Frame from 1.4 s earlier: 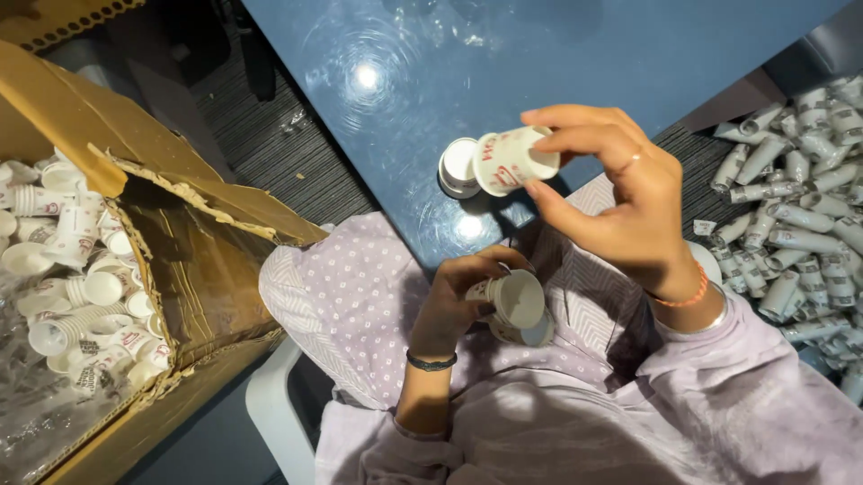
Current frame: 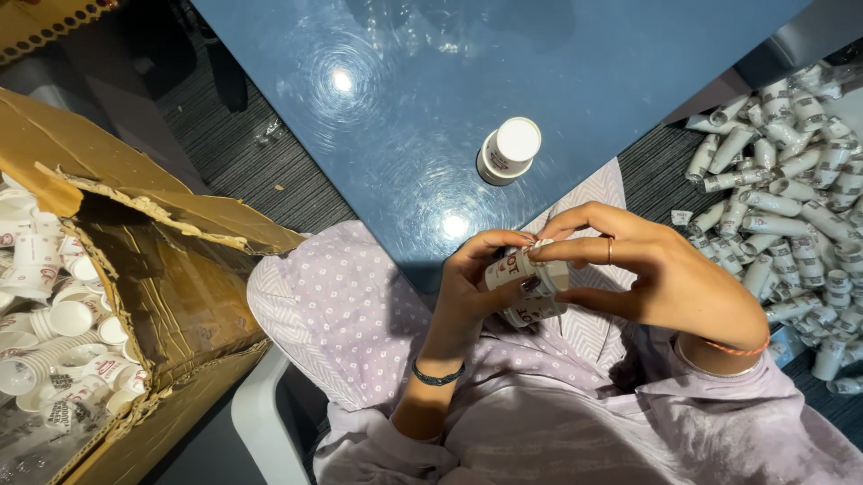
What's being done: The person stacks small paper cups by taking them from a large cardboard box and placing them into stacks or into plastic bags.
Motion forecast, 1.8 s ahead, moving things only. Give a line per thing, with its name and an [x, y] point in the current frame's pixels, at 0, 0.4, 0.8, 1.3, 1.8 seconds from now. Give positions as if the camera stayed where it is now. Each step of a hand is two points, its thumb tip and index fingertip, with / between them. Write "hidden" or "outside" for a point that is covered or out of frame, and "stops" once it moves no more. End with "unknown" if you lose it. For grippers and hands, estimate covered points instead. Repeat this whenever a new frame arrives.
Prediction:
white printed paper cup: [546, 273] [553, 259] [619, 138] [489, 140] [489, 140]
white printed paper cup: [508, 273] [503, 264] [465, 257] [458, 260] [443, 255]
white printed paper cup: [530, 310] [522, 298] [492, 285] [489, 283] [499, 259]
left hand: [527, 285]/[524, 243] [508, 274]/[508, 237] [463, 251]/[468, 220] [454, 252]/[461, 223] [420, 258]/[427, 221]
right hand: [566, 308]/[531, 251] [570, 297]/[541, 243] [609, 188]/[635, 118] [507, 170]/[535, 106] [505, 291]/[489, 231]

